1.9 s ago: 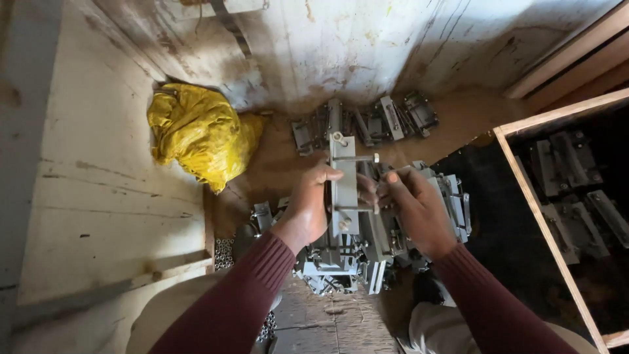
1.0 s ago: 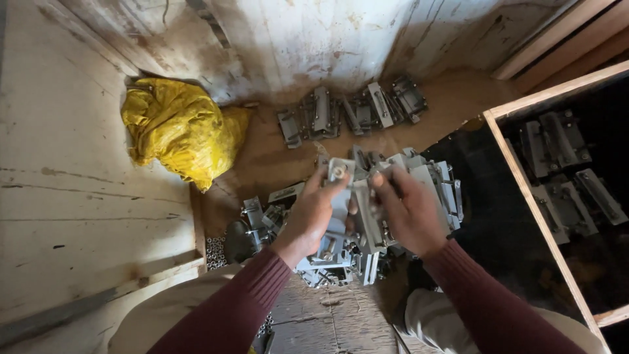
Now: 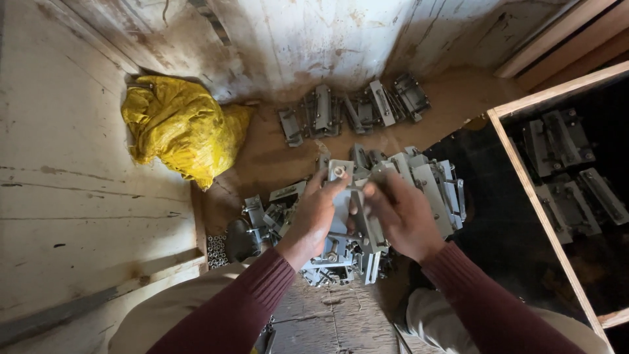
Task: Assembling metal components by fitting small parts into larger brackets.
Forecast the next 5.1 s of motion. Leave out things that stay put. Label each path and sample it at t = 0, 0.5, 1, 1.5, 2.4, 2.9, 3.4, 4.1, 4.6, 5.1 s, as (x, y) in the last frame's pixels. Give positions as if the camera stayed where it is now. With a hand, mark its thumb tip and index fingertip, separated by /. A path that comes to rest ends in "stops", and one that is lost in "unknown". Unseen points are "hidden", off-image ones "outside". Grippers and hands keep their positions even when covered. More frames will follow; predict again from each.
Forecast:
grey metal bracket with bolts: (340, 203) (342, 205) (343, 204) (347, 212) (347, 211) (348, 213) (350, 200) (342, 196) (332, 194) (322, 188)
left hand: (346, 175)/(354, 178) (348, 178)/(356, 182) (349, 177)/(353, 179) (348, 174)/(325, 177) (341, 180)/(342, 183) (346, 193)/(350, 192) (350, 171)/(347, 173) (357, 157)/(355, 163) (332, 143)/(330, 156) (317, 139)/(324, 153)
right hand: (365, 186)/(359, 192) (368, 174)/(366, 224) (365, 180)/(361, 212) (376, 182)/(369, 205) (371, 176)/(367, 208) (367, 187)/(371, 213) (377, 166)/(370, 196) (370, 173)/(368, 184) (352, 181)/(343, 200) (349, 207)/(347, 207)

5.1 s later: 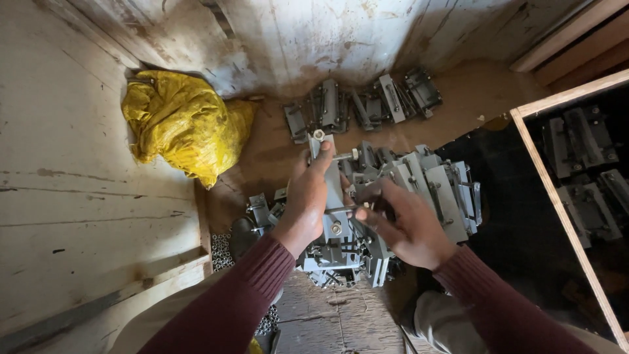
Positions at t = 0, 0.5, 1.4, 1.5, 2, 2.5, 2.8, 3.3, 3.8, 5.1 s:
grey metal bracket with bolts: (331, 189) (337, 189) (350, 201) (351, 200) (349, 187) (355, 183) (354, 180) (354, 180) (358, 180) (324, 172)
left hand: (327, 138)/(333, 152) (338, 143)/(344, 157) (368, 157)/(363, 159) (370, 161)/(363, 167) (376, 185)/(353, 169) (362, 186)/(342, 157) (356, 185)/(347, 158) (360, 185)/(345, 158) (362, 188)/(347, 158) (354, 151)/(324, 147)
right hand: (360, 210)/(357, 210) (368, 198)/(375, 230) (389, 175)/(384, 187) (396, 171)/(384, 196) (375, 181)/(389, 160) (375, 159)/(381, 176) (387, 160)/(384, 184) (376, 161)/(372, 176) (393, 150)/(377, 190) (355, 213)/(352, 200)

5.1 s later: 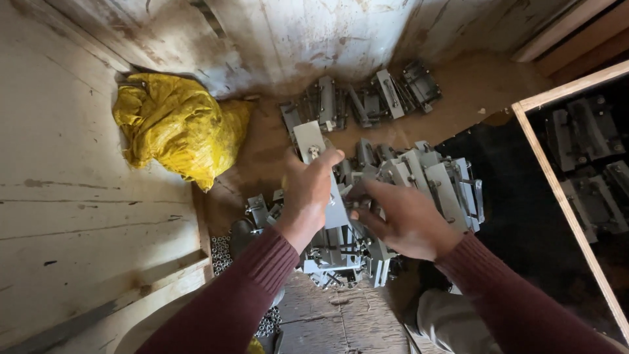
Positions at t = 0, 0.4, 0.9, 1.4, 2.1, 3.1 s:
left hand: (352, 153)/(321, 148) (338, 152)/(315, 149) (344, 146)/(321, 144) (352, 140)/(328, 140) (361, 145)/(334, 142) (330, 145)/(326, 151)
right hand: (355, 216)/(351, 203) (361, 194)/(359, 205) (362, 201)/(360, 207) (362, 194)/(369, 218) (360, 205)/(360, 213) (379, 178)/(370, 200)

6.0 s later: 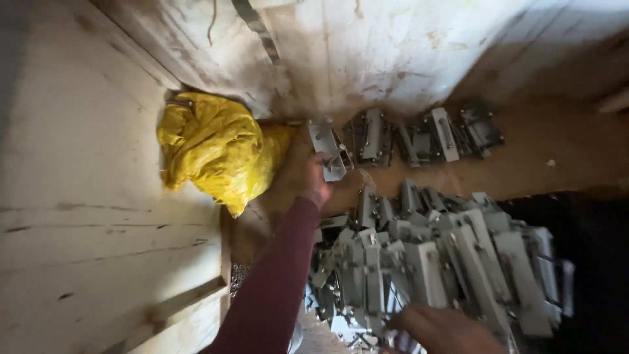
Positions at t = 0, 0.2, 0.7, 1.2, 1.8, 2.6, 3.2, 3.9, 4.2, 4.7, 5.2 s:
grey slotted metal bracket with bolts: (328, 150) (331, 162) (366, 271) (370, 289) (372, 279) (403, 311) (403, 314) (404, 315) (405, 317) (374, 289) (378, 293)
left hand: (331, 159)/(328, 158) (343, 168)/(350, 158) (407, 242)/(404, 247) (406, 276)/(398, 255) (386, 228)/(388, 223) (431, 264)/(431, 270) (424, 267)/(429, 271) (430, 271)/(433, 273) (438, 278)/(440, 269) (376, 230)/(394, 242) (384, 236)/(399, 250)
right hand: outside/(389, 336) (391, 340)/(381, 324) (449, 292)/(438, 287) outside/(406, 320) (407, 307)/(402, 284) (451, 276)/(434, 280) (448, 281)/(438, 292) (452, 282)/(439, 291) (454, 284)/(441, 285) (425, 317)/(418, 312) (425, 318)/(421, 327)

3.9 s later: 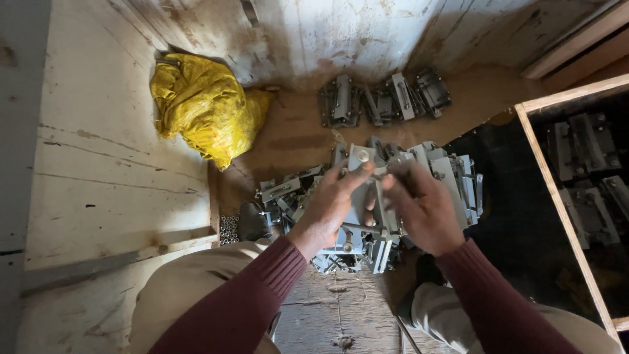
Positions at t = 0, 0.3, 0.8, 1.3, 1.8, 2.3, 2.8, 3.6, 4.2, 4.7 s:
grey slotted metal bracket with bolts: (356, 199) (357, 201) (336, 187) (338, 189) (339, 190) (339, 190) (341, 191) (347, 183) (358, 191) (359, 193)
left hand: (370, 159)/(377, 172) (376, 163)/(382, 171) (336, 142)/(351, 158) (342, 148)/(355, 163) (340, 145)/(355, 162) (341, 146)/(356, 163) (343, 147)/(357, 165) (365, 178)/(349, 170) (369, 193)/(354, 175) (369, 199)/(353, 175)
right hand: (390, 177)/(383, 189) (392, 179)/(384, 184) (371, 202)/(368, 205) (372, 203)/(371, 216) (369, 205)/(372, 219) (366, 206)/(367, 213) (372, 201)/(371, 219) (376, 188)/(387, 179) (390, 179)/(386, 181) (389, 175)/(381, 188)

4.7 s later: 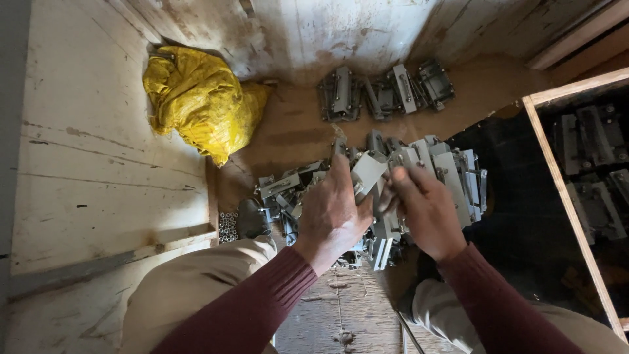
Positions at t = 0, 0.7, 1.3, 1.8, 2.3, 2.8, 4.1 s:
grey slotted metal bracket with bolts: (361, 189) (362, 194) (368, 206) (373, 205) (372, 207) (351, 189) (334, 172)
left hand: (371, 195)/(355, 171) (400, 180)/(366, 172) (382, 162)/(376, 173) (414, 195)/(389, 171) (407, 199)/(391, 174) (373, 162)/(362, 153) (338, 139)/(330, 145)
right hand: (393, 170)/(384, 184) (397, 168)/(387, 183) (403, 169)/(399, 165) (405, 164)/(397, 177) (416, 159)/(397, 191) (387, 183)/(383, 193) (365, 211)/(368, 208)

